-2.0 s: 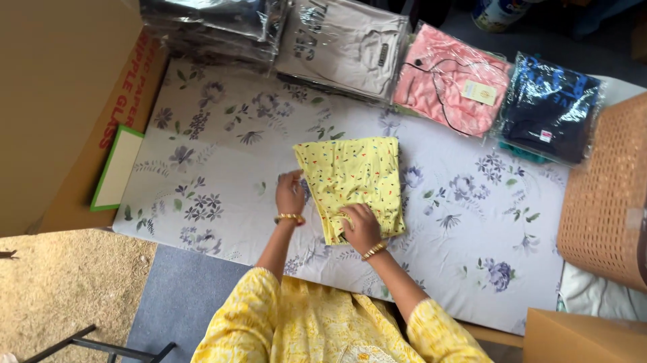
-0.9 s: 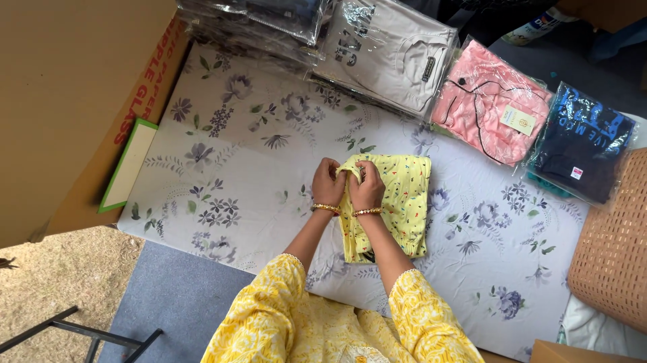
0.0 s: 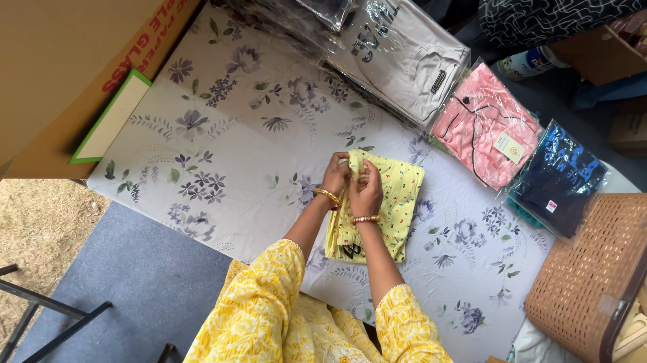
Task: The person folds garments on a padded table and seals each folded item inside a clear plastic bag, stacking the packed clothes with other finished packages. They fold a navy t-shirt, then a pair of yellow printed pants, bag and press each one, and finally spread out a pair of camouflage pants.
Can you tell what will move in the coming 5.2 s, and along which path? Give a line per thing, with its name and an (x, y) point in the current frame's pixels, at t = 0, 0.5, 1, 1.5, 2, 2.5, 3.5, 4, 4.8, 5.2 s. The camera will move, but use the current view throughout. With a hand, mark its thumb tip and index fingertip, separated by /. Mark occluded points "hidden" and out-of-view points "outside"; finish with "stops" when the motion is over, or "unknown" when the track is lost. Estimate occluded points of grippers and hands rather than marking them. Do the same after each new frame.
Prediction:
yellow printed pants: (376, 208) (373, 204) (368, 200) (364, 198) (363, 195) (363, 192) (358, 183) (355, 184) (359, 192) (357, 202)
left hand: (349, 165)/(350, 156) (340, 158)/(336, 142) (335, 155)/(330, 141) (329, 157)/(328, 151) (327, 148)/(321, 138) (333, 136)/(331, 127) (329, 243)/(340, 219) (331, 206)/(315, 196) (318, 205)/(312, 183) (339, 211)/(341, 183)
right hand: (354, 176)/(363, 162) (345, 240)/(354, 220) (339, 252)/(342, 225) (349, 246)/(348, 228) (360, 235)/(360, 221) (407, 154)/(417, 147) (364, 245)/(373, 221) (376, 217)/(379, 212) (377, 238)/(403, 228) (369, 222)/(388, 206)

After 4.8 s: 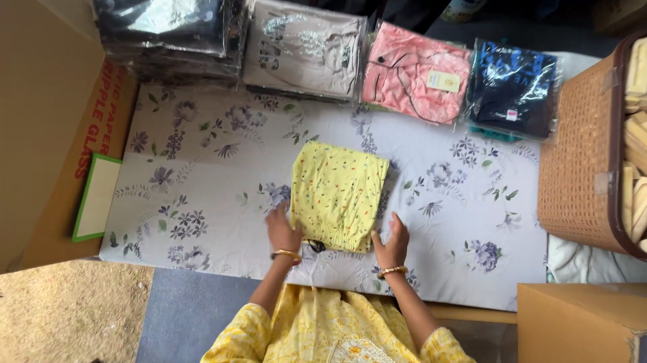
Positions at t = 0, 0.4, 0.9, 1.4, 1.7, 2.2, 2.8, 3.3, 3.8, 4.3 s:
clear plastic bag: hidden hidden hidden outside outside outside (400, 296) (405, 298) (368, 256) (473, 353)
left hand: (304, 222)/(292, 205) (324, 220)/(316, 195) (350, 235)/(346, 204) (351, 237)/(348, 207) (343, 240)/(344, 211) (355, 243)/(357, 220) (380, 283)/(384, 240) (345, 225)/(346, 204) (323, 228)/(325, 217) (466, 341)/(500, 345)
right hand: (369, 230)/(389, 211) (358, 218)/(369, 197) (399, 243)/(409, 224) outside outside/(460, 351) (460, 354)/(463, 339) (353, 287)/(341, 279) (380, 313)/(389, 272) (429, 322)/(444, 306) (487, 359)/(494, 342)

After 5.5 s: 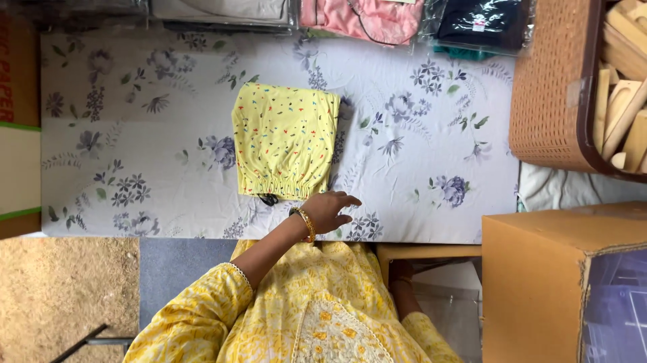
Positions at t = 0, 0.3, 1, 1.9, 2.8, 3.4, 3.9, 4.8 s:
yellow printed pants: (284, 141) (284, 141) (284, 141) (297, 139) (328, 149) (331, 148) (377, 154) (314, 185)
clear plastic bag: hidden hidden (379, 183) (235, 119) (277, 107) (212, 107) (227, 112) (216, 101)
left hand: (351, 219)/(360, 203) (347, 218)/(354, 202) (353, 229)/(370, 183) (216, 169)/(218, 165) (335, 196)/(312, 176) (245, 165)/(230, 135) (286, 172)/(285, 152) (266, 146)/(273, 134)
right hand: (393, 261)/(394, 262) (396, 257)/(399, 259) (351, 165)/(352, 149) (320, 165)/(344, 149) (339, 175)/(349, 150) (343, 175)/(347, 147) (383, 184)/(391, 150) (355, 203)/(336, 182)

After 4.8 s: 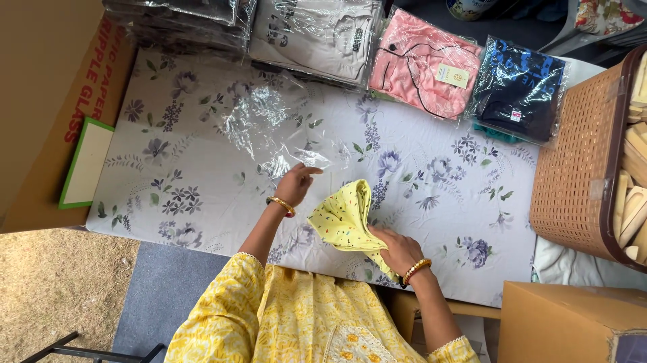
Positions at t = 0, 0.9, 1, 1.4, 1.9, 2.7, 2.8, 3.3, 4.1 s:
yellow printed pants: (350, 224) (331, 229) (327, 227) (327, 206) (329, 188) (364, 193) (364, 193) (365, 190) (363, 179)
clear plastic bag: (278, 131) (300, 139) (305, 143) (285, 133) (336, 169) (369, 196) (368, 195) (371, 190) (368, 184)
left hand: (310, 179)/(319, 171) (318, 196)/(338, 185) (325, 203)/(346, 191) (330, 196)/(342, 178) (368, 232)/(389, 221) (369, 254)/(388, 242) (369, 255)/(386, 243) (366, 253)/(380, 239) (362, 253)/(374, 240)
right hand: (385, 248)/(370, 225) (345, 245)/(336, 225) (343, 245)/(324, 233) (353, 233)/(336, 223) (343, 227)/(344, 218) (382, 233)/(396, 205) (378, 237)/(395, 209) (371, 200)/(382, 178) (357, 178)/(372, 150)

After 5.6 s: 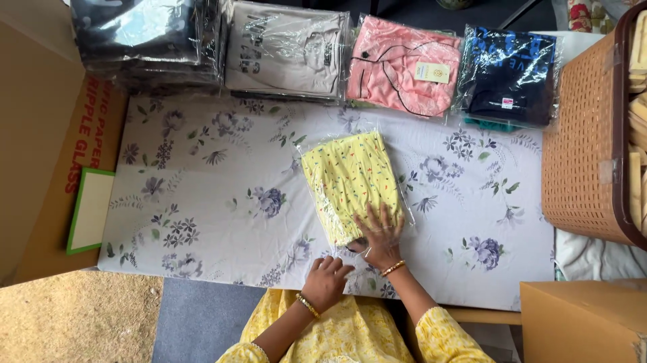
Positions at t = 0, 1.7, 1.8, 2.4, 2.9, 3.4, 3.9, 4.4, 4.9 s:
yellow printed pants: (352, 188) (346, 178) (345, 176) (345, 181) stops
clear plastic bag: (354, 198) (347, 187) (346, 184) (348, 191) stops
left hand: (345, 282)/(351, 268) (340, 250)/(340, 230) (335, 248)/(336, 228) (322, 263)/(329, 254) (335, 277)/(343, 268) (332, 273)/(340, 261) (331, 277)/(341, 260) (330, 265)/(337, 256) (332, 245)/(342, 214)
right hand: (349, 244)/(353, 213) (344, 182)/(353, 156) (345, 184)/(353, 158) (385, 262)/(382, 250) (346, 260)/(341, 240) (342, 258)/(339, 234) (338, 252)/(344, 229) (352, 254)/(354, 233) (348, 240)/(354, 222)

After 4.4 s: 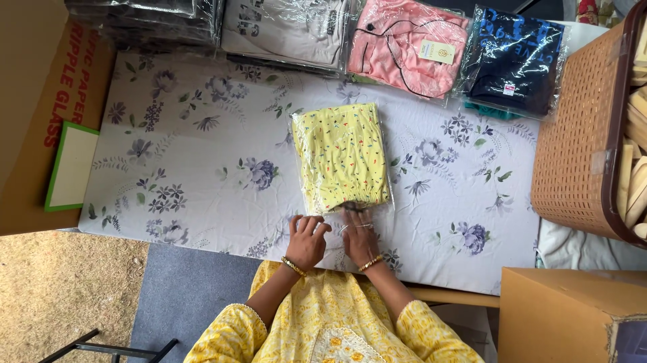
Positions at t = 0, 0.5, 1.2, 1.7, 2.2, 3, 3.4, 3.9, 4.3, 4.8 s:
clear plastic bag: (342, 168) (340, 166) (340, 167) (341, 167) (341, 168) (341, 168) (341, 169) (339, 158) (337, 154) (336, 150)
left hand: (320, 238)/(329, 229) (324, 218)/(336, 187) (329, 212)/(340, 194) (333, 214)/(343, 195) (335, 223)/(345, 199) (305, 217)/(294, 204) (299, 215)/(293, 203) (298, 214)/(298, 213) (300, 196)/(297, 203) (302, 184)/(297, 175)
right hand: (342, 228)/(345, 207) (337, 215)/(344, 197) (343, 223)/(348, 206) (348, 226)/(352, 206) (364, 238)/(360, 225) (390, 207)/(399, 197) (398, 207)/(398, 196) (387, 202)/(392, 203) (384, 196)/(390, 189) (358, 182)/(352, 174)

